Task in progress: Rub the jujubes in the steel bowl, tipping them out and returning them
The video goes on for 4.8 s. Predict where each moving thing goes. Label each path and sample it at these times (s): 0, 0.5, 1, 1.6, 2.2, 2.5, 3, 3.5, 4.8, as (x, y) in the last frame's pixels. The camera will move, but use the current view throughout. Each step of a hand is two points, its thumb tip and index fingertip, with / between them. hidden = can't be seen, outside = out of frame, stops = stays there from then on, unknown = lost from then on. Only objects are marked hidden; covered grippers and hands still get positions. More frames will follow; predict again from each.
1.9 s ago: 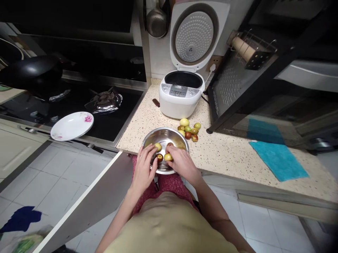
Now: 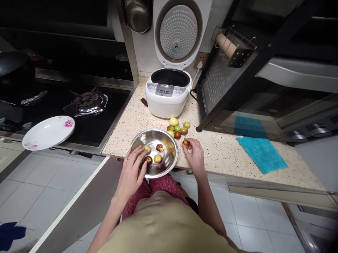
small red-brown jujube: (186, 143) (168, 143) (152, 142) stops
brown-flecked yellow jujube: (184, 131) (184, 131) (184, 131) (184, 131) (183, 130) (184, 132) (188, 135) (173, 146) (162, 155)
right hand: (185, 144)/(183, 140) (166, 147)/(168, 139) (152, 145)/(149, 142) (154, 144)/(150, 143) (185, 133)/(179, 127) (185, 136)/(182, 129) (187, 137)/(186, 132) (172, 150)/(170, 143) (182, 140)/(176, 133)

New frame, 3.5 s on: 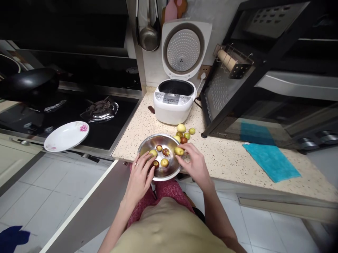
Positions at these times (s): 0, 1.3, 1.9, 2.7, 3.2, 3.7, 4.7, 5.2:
brown-flecked yellow jujube: (179, 151) (168, 161) stops
red jujube: (184, 141) (183, 141) (186, 144) (161, 154) stops
green jujube: (187, 136) (187, 136) (187, 136) (187, 136) (187, 136) (187, 136) (188, 138) (177, 148)
right hand: (178, 155)/(176, 148) (188, 146)/(182, 139) (185, 146)/(183, 143) (162, 157)/(155, 152) (161, 157)/(152, 151) (161, 157)/(153, 157) (189, 141)/(186, 135) (177, 151)/(174, 144)

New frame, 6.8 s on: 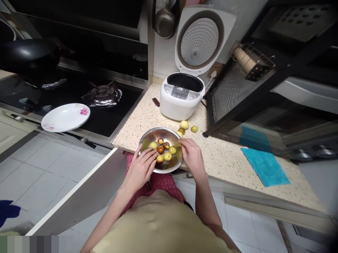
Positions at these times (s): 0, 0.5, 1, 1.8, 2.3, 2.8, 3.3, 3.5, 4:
yellow-green jujube: (153, 145) (153, 145) (153, 145) (153, 145) (153, 145) (154, 145) (151, 135) hidden hidden
yellow-green jujube: (194, 129) (194, 128) (194, 129) (179, 143) (158, 145) (156, 139) (156, 136) (157, 137) hidden
left hand: (156, 161)/(162, 154) (155, 161)/(162, 153) (155, 161)/(162, 154) (156, 159)/(160, 152) (156, 158)/(159, 152) (156, 158)/(160, 148) (159, 153)/(161, 142) (159, 151)/(160, 139) (162, 147)/(163, 138)
right hand: (184, 145)/(176, 143) (195, 138)/(192, 126) (195, 136)/(192, 125) (177, 145)/(174, 138) (160, 147)/(153, 141) (160, 141)/(151, 135) (164, 142)/(159, 139) (164, 141)/(160, 139) (169, 161)/(167, 151)

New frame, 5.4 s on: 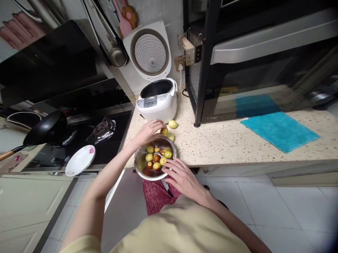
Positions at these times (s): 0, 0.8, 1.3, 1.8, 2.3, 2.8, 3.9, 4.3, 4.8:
olive-brown jujube: (164, 131) (161, 144) (160, 147) (159, 147) (159, 147) (159, 147) (159, 147) hidden hidden
large yellow jujube: (171, 137) (171, 137) (171, 137) (171, 137) (172, 135) (159, 135) (155, 152) stops
left hand: (164, 134)/(167, 129) (158, 148)/(164, 143) (156, 150)/(164, 147) (164, 137)/(166, 134) (177, 141)/(171, 135) (164, 139)/(162, 132) (159, 157)/(158, 145) (159, 157)/(158, 144) (172, 131)/(177, 126)

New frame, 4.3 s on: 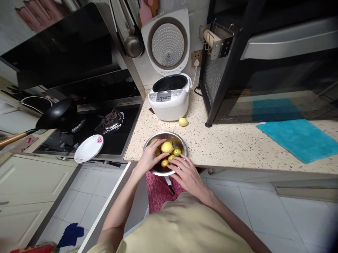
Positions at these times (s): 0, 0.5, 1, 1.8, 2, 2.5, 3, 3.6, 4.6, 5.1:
steel bowl: (165, 153) (165, 153) (165, 153) (165, 153) (165, 153) (165, 153) (165, 153) (165, 153) (185, 141) (191, 135)
yellow-brown jujube: (165, 163) (165, 163) (165, 163) (165, 163) (165, 163) (165, 163) (165, 163) (165, 164) (183, 152) hidden
brown-flecked yellow jujube: (172, 158) (172, 158) (172, 158) (172, 158) (172, 158) (172, 158) (172, 158) (172, 159) (190, 147) hidden
green jujube: (177, 152) (177, 152) (177, 152) (177, 152) (177, 152) (177, 152) (177, 152) (177, 152) (195, 140) hidden
large yellow jujube: (167, 148) (166, 148) (166, 148) (166, 148) (166, 148) (166, 148) (166, 148) (166, 148) (178, 137) (178, 133)
large pale yellow jujube: (183, 122) (185, 123) (176, 132) (157, 152) (157, 157) (158, 157) (157, 157) (157, 158) (170, 147) (176, 142)
left hand: (169, 153)/(169, 141) (182, 128)/(189, 124) (184, 124)/(188, 125) (163, 157)/(162, 146) (162, 163)/(160, 152) (163, 162)/(161, 151) (146, 160)/(144, 151) (152, 157)/(152, 147) (179, 146)/(170, 131) (188, 140)/(177, 125)
right hand: (171, 172)/(166, 167) (171, 173)/(167, 168) (173, 173)/(168, 167) (177, 168)/(170, 163) (177, 168)/(170, 163) (177, 168)/(170, 163) (183, 166)/(177, 159) (188, 156)/(189, 151) (192, 142)/(202, 151) (197, 132)/(204, 139)

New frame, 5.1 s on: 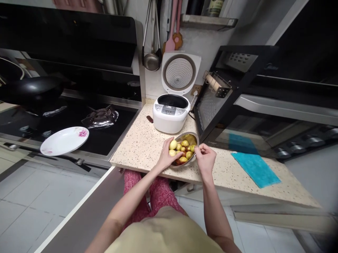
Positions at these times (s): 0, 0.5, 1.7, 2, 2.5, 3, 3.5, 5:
steel bowl: (184, 149) (187, 149) (193, 145) (193, 145) (195, 144) (203, 149) (216, 165) (145, 162)
left hand: (182, 153)/(174, 138) (183, 155)/(174, 139) (184, 157)/(176, 140) (185, 159)/(176, 140) (185, 160)/(177, 141) (185, 156)/(179, 140) (184, 159)/(178, 141) (131, 161)/(128, 149)
right hand: (195, 147)/(200, 155) (198, 143)/(203, 149) (202, 137)/(205, 143) (202, 136)/(205, 141) (201, 134)/(204, 139) (214, 145)/(217, 151) (234, 164)/(241, 176) (182, 125)/(182, 128)

